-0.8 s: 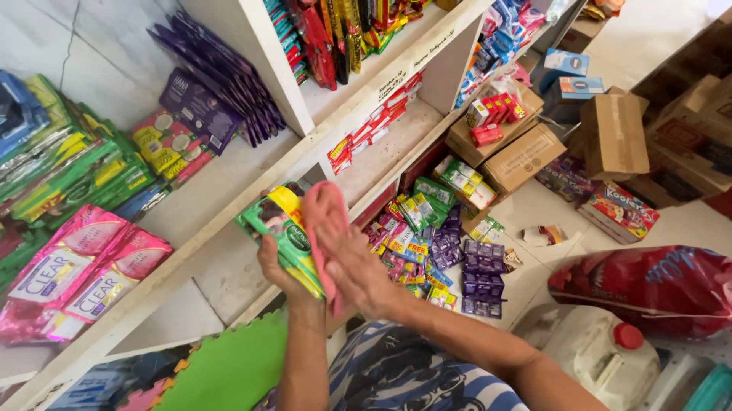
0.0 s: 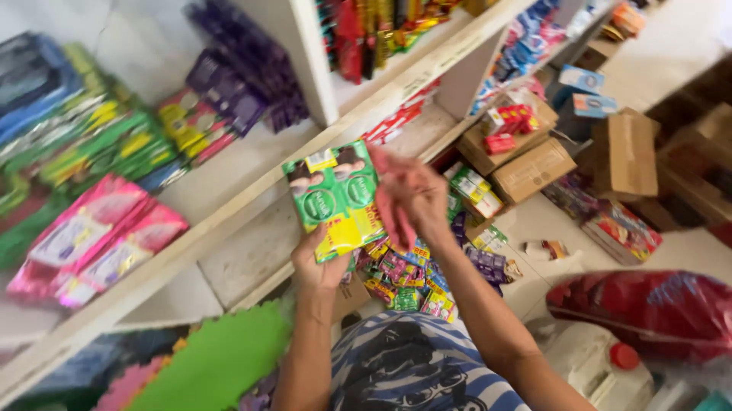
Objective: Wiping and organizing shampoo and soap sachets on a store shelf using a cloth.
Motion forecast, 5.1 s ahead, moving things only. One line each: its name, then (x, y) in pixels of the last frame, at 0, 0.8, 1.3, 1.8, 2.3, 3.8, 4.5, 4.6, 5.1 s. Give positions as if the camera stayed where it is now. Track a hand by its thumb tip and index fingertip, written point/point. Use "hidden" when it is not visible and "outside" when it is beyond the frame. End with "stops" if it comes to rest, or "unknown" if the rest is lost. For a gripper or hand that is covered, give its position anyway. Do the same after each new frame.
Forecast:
pink cloth: (391, 200) (347, 174) (327, 188) (312, 183) (308, 178) (305, 177) (423, 265) (452, 292) (502, 348)
green Sunsilk sachet bundle: (336, 200) (277, 218) (224, 219) (216, 198) (221, 125) (202, 103) stops
pink Sunsilk sachet bundle: hidden hidden (334, 224) (334, 224) (334, 224) (334, 224) (334, 224) (334, 224) (348, 230)
purple sachet pack with barcode: (226, 88) (226, 88) (226, 88) (239, 89) (218, 53) (253, 93) (260, 88) stops
left hand: (318, 230)/(319, 188) (260, 242)/(246, 201) (232, 256)/(188, 216) (197, 229)/(195, 204) (245, 151)/(233, 136) (205, 155)/(217, 157) (325, 245)/(319, 243) (324, 238)/(316, 238) (344, 226)/(328, 224)
right hand: (391, 182)/(391, 162) (337, 156)/(336, 147) (273, 153)/(268, 141) (278, 141)/(254, 77) (264, 134)/(263, 81) (272, 135)/(255, 108) (434, 246)/(430, 243) (466, 268)/(461, 265) (533, 325)/(523, 325)

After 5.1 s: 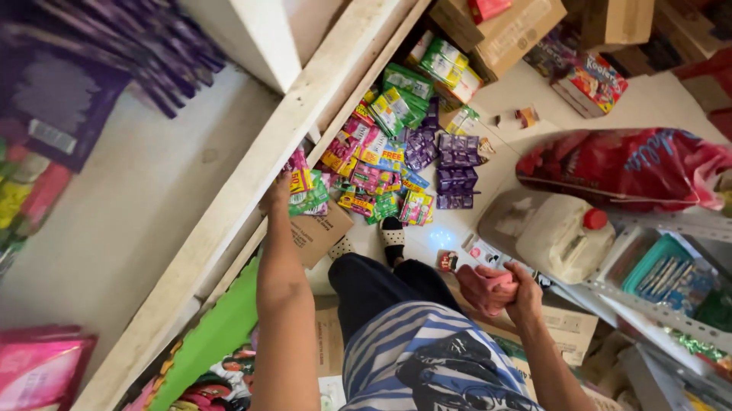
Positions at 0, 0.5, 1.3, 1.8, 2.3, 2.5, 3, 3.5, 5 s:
pink cloth: (485, 288) (429, 226) (382, 161) (455, 180) (489, 186) (400, 238) (430, 134) (376, 241) (359, 221)
pink Sunsilk sachet bundle: (296, 174) (315, 179) (356, 210) (403, 204) (408, 224) (411, 219) (382, 226) (385, 214) (336, 264)
left hand: (290, 172)/(270, 171) (315, 193)/(304, 168) (376, 241)/(362, 195) (393, 214)/(374, 179) (338, 224)/(403, 170) (350, 233)/(396, 175) (325, 226)/(356, 193) (346, 251)/(350, 210) (326, 286)/(294, 267)
right hand: (516, 262)/(504, 262) (452, 218)/(449, 214) (384, 166)/(374, 137) (461, 191)/(457, 169) (530, 180)/(497, 152) (410, 270)/(405, 217) (438, 142)/(424, 121) (371, 282)/(362, 250) (391, 251)/(369, 208)

